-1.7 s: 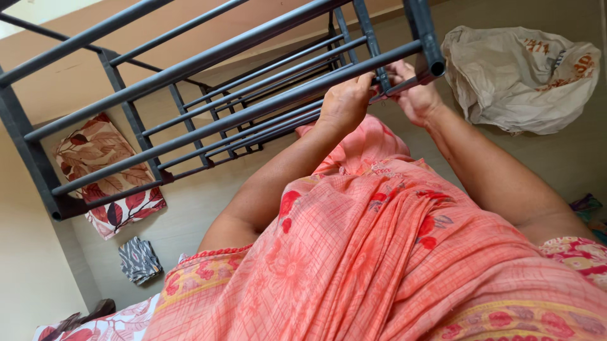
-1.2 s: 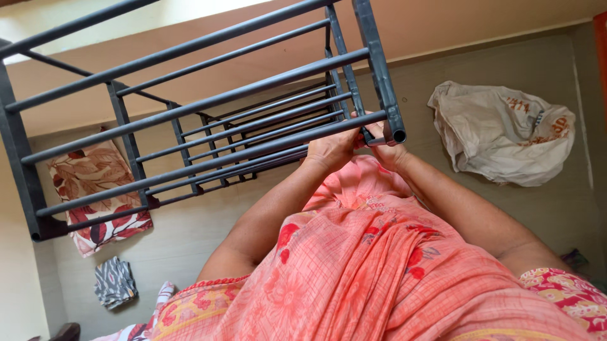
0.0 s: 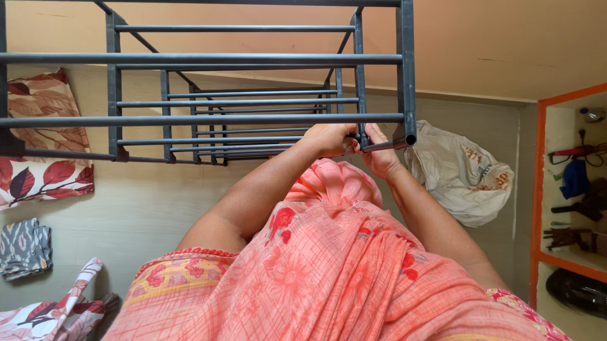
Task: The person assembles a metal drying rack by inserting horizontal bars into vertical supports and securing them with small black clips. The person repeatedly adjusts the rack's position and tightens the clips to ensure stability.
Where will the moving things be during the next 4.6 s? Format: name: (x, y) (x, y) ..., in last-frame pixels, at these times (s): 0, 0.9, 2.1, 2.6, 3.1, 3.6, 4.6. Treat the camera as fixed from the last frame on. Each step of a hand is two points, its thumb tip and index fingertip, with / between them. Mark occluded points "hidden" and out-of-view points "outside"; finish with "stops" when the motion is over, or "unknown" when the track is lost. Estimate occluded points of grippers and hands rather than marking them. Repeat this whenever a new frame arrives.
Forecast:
black metal tiered rack: (232, 99) (227, 96) (222, 102) (214, 87) (217, 84) stops
left hand: (352, 145)/(355, 138) (344, 143)/(344, 139) (343, 103)/(336, 97) (345, 108)/(331, 101) (342, 120)/(333, 104) (335, 129)/(334, 108) (332, 111)/(339, 95)
right hand: (369, 124)/(359, 124) (362, 135)/(363, 129) (346, 66)/(342, 70) (350, 82)/(344, 86) (354, 93)/(343, 100) stops

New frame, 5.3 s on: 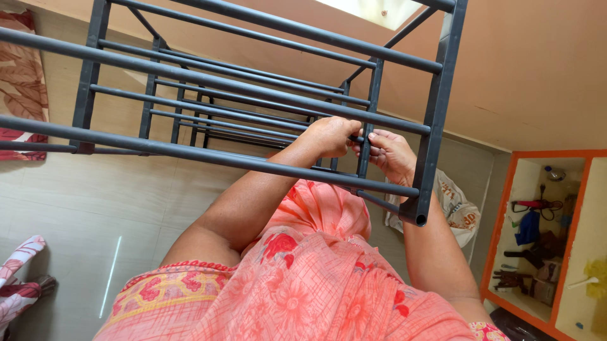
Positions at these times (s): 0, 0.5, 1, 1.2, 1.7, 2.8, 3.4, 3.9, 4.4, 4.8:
black metal tiered rack: (237, 90) (235, 89) (231, 91) (234, 95) (238, 102) (237, 99) (233, 96) (241, 100) (249, 102) (260, 107)
left hand: (343, 147)/(354, 137) (349, 145)/(351, 138) (346, 142)/(351, 135) (350, 145)/(353, 134) (345, 175)/(349, 167) (348, 172)/(350, 162) (345, 174)/(345, 165) (344, 172)/(351, 166) (376, 201)/(393, 179) (397, 225)/(380, 211)
right hand: (372, 135)/(361, 134) (370, 134)/(361, 133) (367, 132)/(363, 132) (366, 135)/(363, 132) (365, 172)/(363, 163) (363, 169)/(358, 158) (362, 171)/(361, 161) (363, 169)/(358, 159) (364, 184)/(361, 168) (377, 179)/(361, 177)

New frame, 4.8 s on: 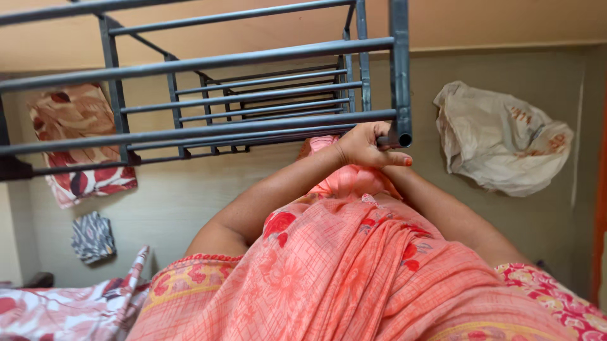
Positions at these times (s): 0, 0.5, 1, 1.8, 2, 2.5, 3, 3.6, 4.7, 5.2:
black metal tiered rack: (232, 87) (234, 71) (242, 73) (236, 64) (235, 62) (232, 60) (216, 65) (223, 94) (251, 91) (250, 97)
left hand: (405, 163)/(384, 153) (379, 128)/(365, 140) (392, 145)/(367, 146) (350, 143)/(355, 119) (359, 147)/(368, 129) (366, 145)/(368, 136) (353, 173)/(354, 148) (383, 136)/(379, 133) (400, 119)/(395, 115) (399, 123)/(395, 114)
right hand: (382, 119)/(367, 123) (334, 131)/(348, 111) (332, 131)/(334, 123) (337, 150)/(350, 120) (342, 147)/(348, 122) (343, 144)/(346, 135) (376, 153)/(394, 114) (368, 129)/(370, 145) (374, 111)/(386, 128) (367, 119)/(380, 134)

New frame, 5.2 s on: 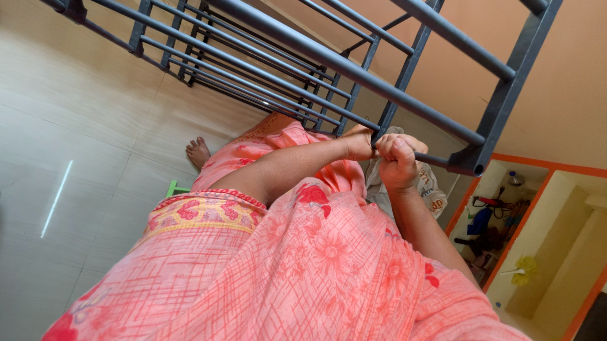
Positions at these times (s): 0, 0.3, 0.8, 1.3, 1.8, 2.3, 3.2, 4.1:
black metal tiered rack: (280, 57) (280, 54) (281, 23) (364, 19) (398, 31) (383, 29) (399, 29) outside
left hand: (381, 154)/(382, 145) (378, 155)/(377, 147) (365, 159)/(354, 152) (445, 175)/(444, 162) (462, 164)/(492, 159) (455, 167)/(481, 166) (425, 146)/(476, 120) outside
right hand: (401, 143)/(397, 159) (392, 144)/(389, 160) (405, 160)/(416, 138) (480, 150)/(480, 129) (410, 159)/(431, 148) (409, 147)/(417, 158) (492, 144)/(495, 132) outside

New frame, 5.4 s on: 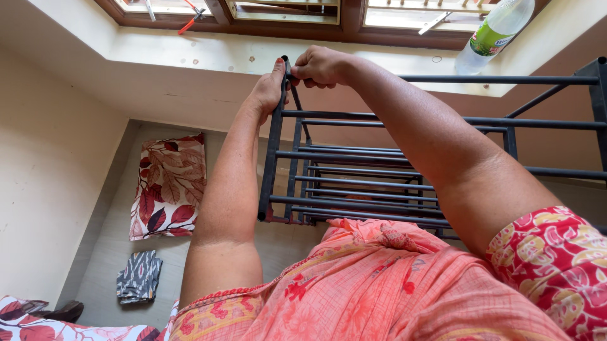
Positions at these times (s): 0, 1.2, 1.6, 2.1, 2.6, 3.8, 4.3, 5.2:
black metal tiered rack: (408, 152) (417, 152) (421, 156) (422, 149) (404, 141) (409, 144) stops
left hand: (278, 56)/(295, 85) (476, 85)/(453, 77) (486, 82)/(452, 93) (468, 84)/(460, 58) (275, 65)/(262, 73) (272, 78)/(287, 99) (269, 103)/(282, 129) (278, 120)/(291, 143)
right hand: (291, 68)/(299, 85) (600, 66)/(578, 77) (606, 70)/(584, 81) (588, 66)/(589, 64) (349, 104)/(351, 92) (292, 96)/(301, 103) (289, 130)/(304, 130) (292, 164)/(298, 151)

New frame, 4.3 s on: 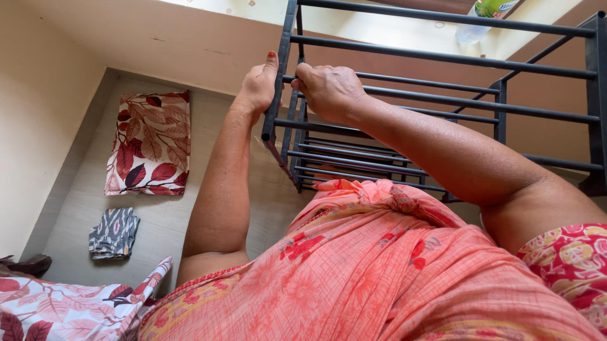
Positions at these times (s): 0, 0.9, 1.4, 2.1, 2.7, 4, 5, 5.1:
left hand: (269, 49)/(281, 82) (279, 69)/(290, 99) (282, 69)/(293, 98) (279, 67)/(295, 93) (274, 67)/(295, 92) (268, 79)/(288, 101) (259, 87)/(277, 106) (256, 86)/(274, 106)
right hand: (291, 81)/(307, 83) (293, 118)/(300, 105) (292, 106)/(296, 120) (296, 109)/(307, 104) (299, 102)/(310, 95) (291, 96)/(301, 110) (284, 109)/(292, 113) (282, 110)/(291, 114)

